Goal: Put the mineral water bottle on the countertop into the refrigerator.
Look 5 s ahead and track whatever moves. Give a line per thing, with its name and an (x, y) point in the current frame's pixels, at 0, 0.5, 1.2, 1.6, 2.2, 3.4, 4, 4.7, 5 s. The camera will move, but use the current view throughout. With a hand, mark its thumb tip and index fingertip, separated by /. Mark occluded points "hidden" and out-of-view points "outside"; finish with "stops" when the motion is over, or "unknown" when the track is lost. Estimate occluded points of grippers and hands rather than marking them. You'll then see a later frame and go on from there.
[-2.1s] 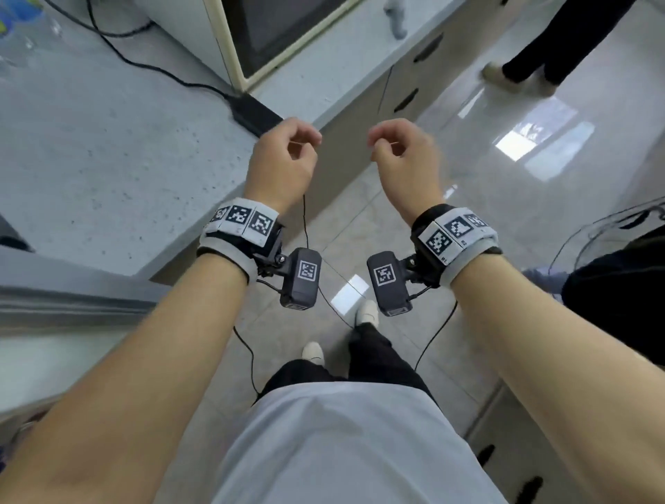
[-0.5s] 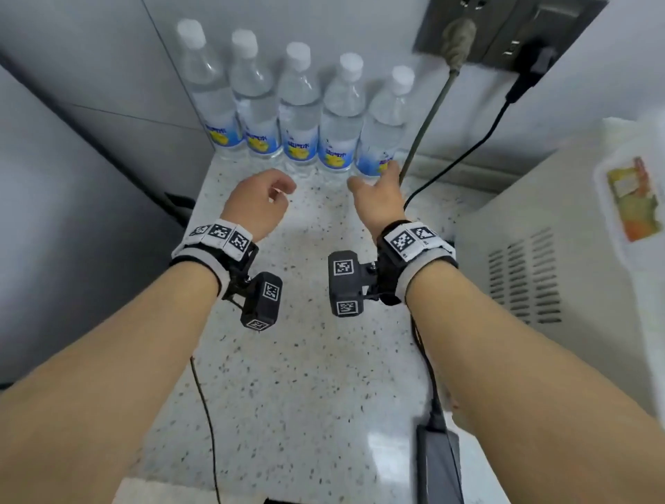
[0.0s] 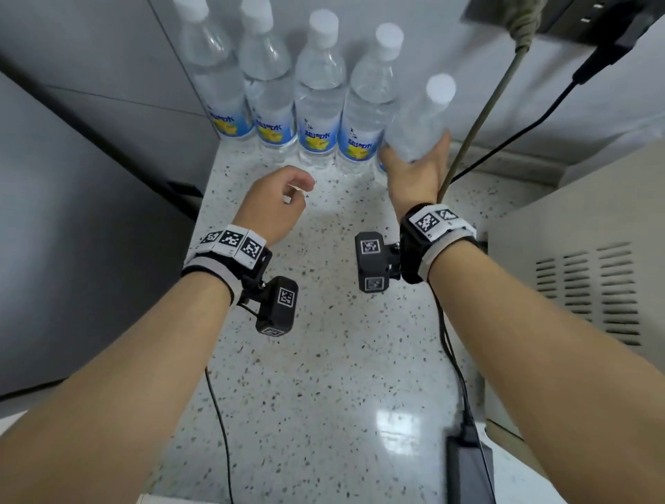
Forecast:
clear water bottle with blue label: (416, 133) (409, 211) (465, 243) (470, 260) (525, 501) hidden hidden hidden hidden
clear water bottle with blue label: (367, 106) (367, 106) (396, 134) (355, 184) (293, 427) outside hidden outside hidden
left hand: (298, 193)/(313, 186) (344, 149)/(348, 103) (418, 165)/(392, 121) (388, 215)/(362, 188) outside unknown
right hand: (385, 147)/(421, 129) (381, 234)/(408, 198) (431, 259)/(465, 231) (434, 281)/(469, 252) outside/(515, 479) unknown

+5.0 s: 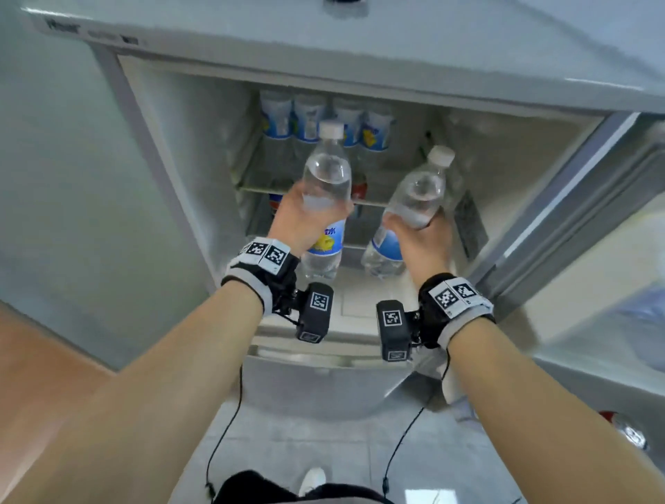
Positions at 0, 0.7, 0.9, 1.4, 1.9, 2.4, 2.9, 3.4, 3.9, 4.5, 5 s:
clear water bottle with blue label: (408, 213) (411, 142) (413, 141) (412, 133) (401, 137) (401, 137) (401, 137) (401, 137) hidden hidden hidden
clear water bottle with blue label: (325, 201) (371, 141) (375, 143) (375, 141) (380, 139) (410, 145) (412, 146) (404, 167) (404, 167) hidden hidden
left hand: (350, 206)/(330, 195) (398, 134)/(381, 124) (399, 141)/(385, 125) (379, 174)/(373, 148) (381, 179)/(375, 161) (410, 184)/(404, 174) (397, 180)/(384, 182) (375, 193)/(383, 186) (361, 260)/(380, 257) (614, 500)/outside outside
right hand: (387, 214)/(403, 210) (402, 135)/(432, 125) (394, 138)/(428, 131) (397, 143)/(423, 121) (424, 179)/(422, 161) (418, 194)/(423, 161) (415, 197)/(424, 160) (411, 202)/(416, 173) (404, 303)/(404, 280) outside outside

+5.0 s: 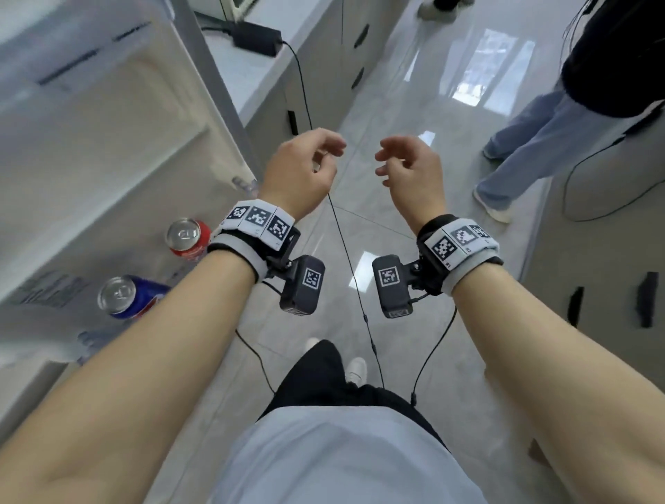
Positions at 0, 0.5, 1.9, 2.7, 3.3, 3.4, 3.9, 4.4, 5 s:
clear water bottle with blue label: hidden hidden outside outside outside outside (1, 24) outside (317, 28)
left hand: (327, 157)/(343, 148) (343, 18)/(353, 8) (38, 27)/(34, 20) outside outside outside outside outside outside/(300, 10)
right hand: (396, 164)/(381, 145) (408, 14)/(393, 1) outside outside outside outside outside outside outside

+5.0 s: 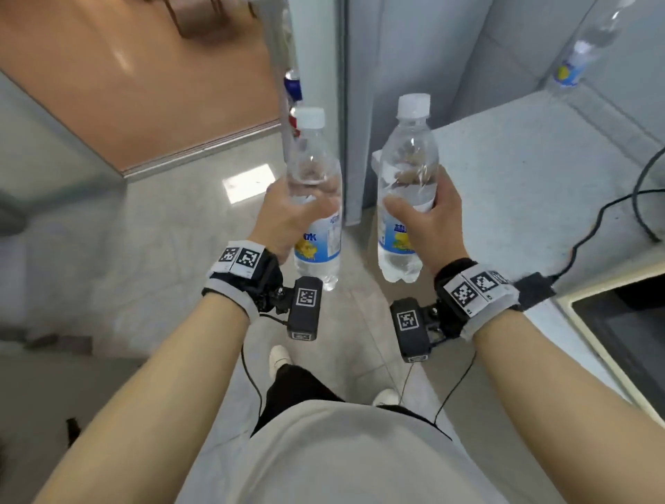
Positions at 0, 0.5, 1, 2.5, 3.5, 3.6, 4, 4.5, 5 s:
clear water bottle with blue label: (406, 190) (170, 143) (145, 43) outside outside outside outside outside outside
clear water bottle with blue label: (314, 200) (74, 156) (69, 37) outside outside stops
left hand: (335, 206)/(332, 187) (104, 158)/(103, 149) (101, 49)/(90, 37) outside outside outside outside outside outside
right hand: (387, 199)/(401, 181) (173, 152)/(183, 140) (141, 48)/(163, 52) outside outside outside outside outside outside

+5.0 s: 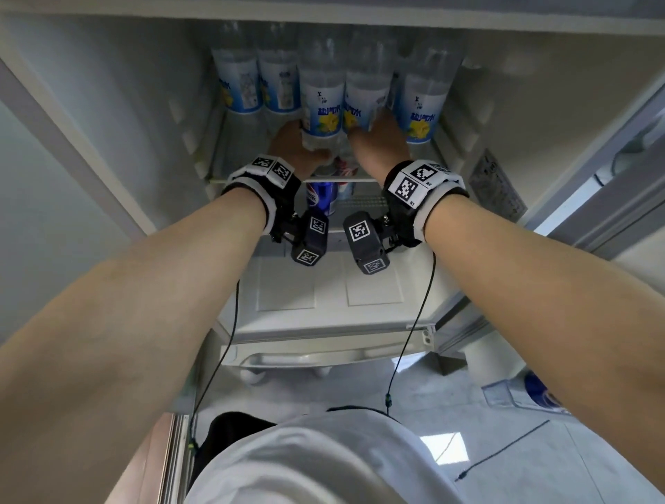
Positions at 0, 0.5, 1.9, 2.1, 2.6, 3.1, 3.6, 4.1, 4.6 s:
left hand: (327, 156)/(313, 133) (290, 182)/(300, 185) outside outside outside outside outside (629, 185)/(620, 176) (530, 132)/(510, 126)
right hand: (352, 128)/(365, 113) (370, 172)/(360, 163) outside outside outside outside outside outside (592, 148)/(585, 143)

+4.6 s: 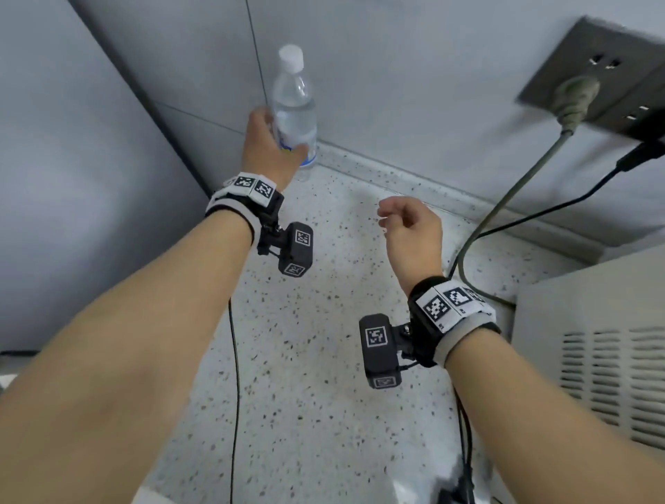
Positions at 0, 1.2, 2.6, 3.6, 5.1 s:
clear water bottle with blue label: (295, 112) (301, 463) outside outside outside
left hand: (306, 143)/(277, 117) outside outside outside outside
right hand: (396, 223)/(380, 208) outside unknown

